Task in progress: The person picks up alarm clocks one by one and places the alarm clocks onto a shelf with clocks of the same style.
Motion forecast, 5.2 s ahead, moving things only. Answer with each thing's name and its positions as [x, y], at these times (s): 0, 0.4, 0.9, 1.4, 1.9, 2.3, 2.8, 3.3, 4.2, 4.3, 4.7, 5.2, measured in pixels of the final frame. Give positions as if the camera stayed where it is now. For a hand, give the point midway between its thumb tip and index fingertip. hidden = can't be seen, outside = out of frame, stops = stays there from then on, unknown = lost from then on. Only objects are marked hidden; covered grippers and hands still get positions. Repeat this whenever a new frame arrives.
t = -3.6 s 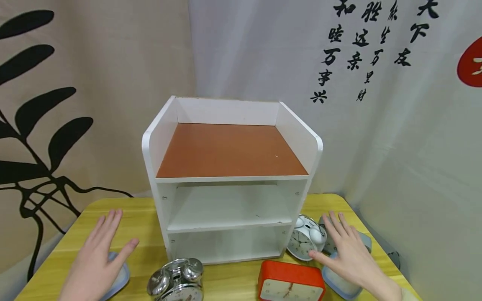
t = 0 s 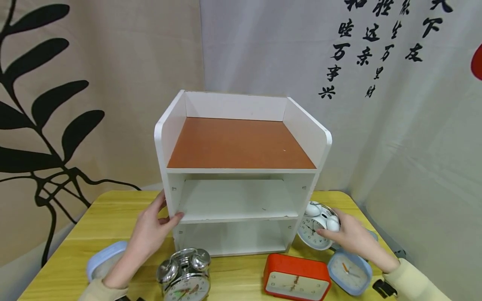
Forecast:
white twin-bell alarm clock: [317, 227] [330, 220] [345, 219] [351, 222] [331, 222] [303, 214] [276, 190] [250, 165] [214, 130] [211, 128] stops
right hand: [317, 221] [331, 218] [346, 213] [353, 219] [333, 221] [304, 211] [279, 180] [252, 152] [214, 117] [212, 117] [209, 116] [209, 114]

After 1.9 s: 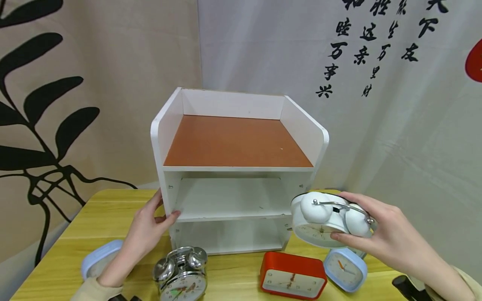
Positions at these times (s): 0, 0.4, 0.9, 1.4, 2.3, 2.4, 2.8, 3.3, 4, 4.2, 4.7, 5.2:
white twin-bell alarm clock: [328, 220] [300, 212] [273, 188] [248, 163] [211, 127] [209, 125] [205, 125] [205, 124] [202, 122] stops
right hand: [330, 219] [301, 209] [276, 178] [250, 150] [211, 115] [210, 115] [206, 114] [206, 112] [203, 110] [201, 104] [212, 91] [222, 106]

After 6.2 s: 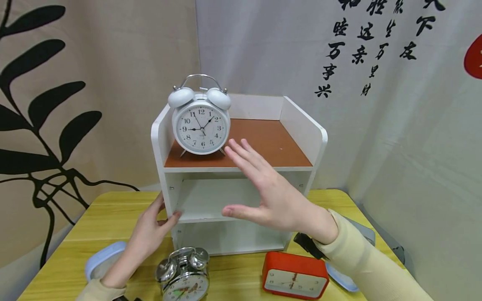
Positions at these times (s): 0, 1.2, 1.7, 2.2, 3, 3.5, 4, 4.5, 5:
silver twin-bell alarm clock: [184, 274] [184, 274] [184, 274] [184, 274] [184, 274] [184, 274] [185, 276] [189, 273] [205, 260]
right hand: [220, 180] [195, 253] [189, 261] [184, 260] [182, 266] [184, 270] [184, 271] [190, 267] [207, 253]

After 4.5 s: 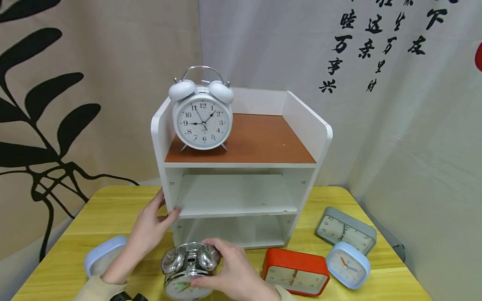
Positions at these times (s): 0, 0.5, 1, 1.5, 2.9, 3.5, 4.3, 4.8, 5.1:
silver twin-bell alarm clock: [190, 270] [205, 257] [224, 239] [245, 218] [279, 148] [289, 131] [285, 125] [285, 123] [284, 121]
right hand: [190, 264] [207, 251] [226, 234] [248, 214] [286, 139] [295, 119] [290, 114] [290, 109] [289, 108]

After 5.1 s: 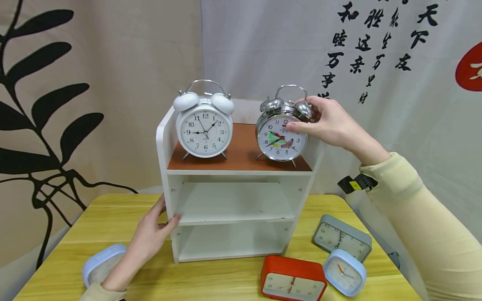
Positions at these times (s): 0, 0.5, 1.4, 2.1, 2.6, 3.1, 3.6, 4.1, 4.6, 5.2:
right hand: [285, 118] [284, 117] [284, 114] [298, 111] [297, 149] [291, 180] [283, 220] [277, 240] [275, 261] [282, 268]

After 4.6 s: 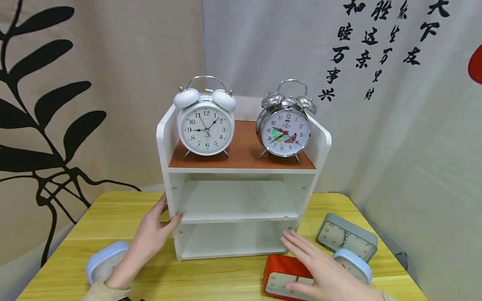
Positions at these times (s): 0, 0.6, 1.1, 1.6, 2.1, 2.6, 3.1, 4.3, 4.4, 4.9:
red rectangular alarm clock: [294, 278] [294, 278] [296, 278] [295, 278] [293, 279] [279, 266] [261, 247] [225, 208] [223, 206] [215, 201]
right hand: [277, 260] [285, 267] [287, 268] [286, 268] [283, 269] [271, 260] [257, 243] [224, 206] [222, 204] [214, 198]

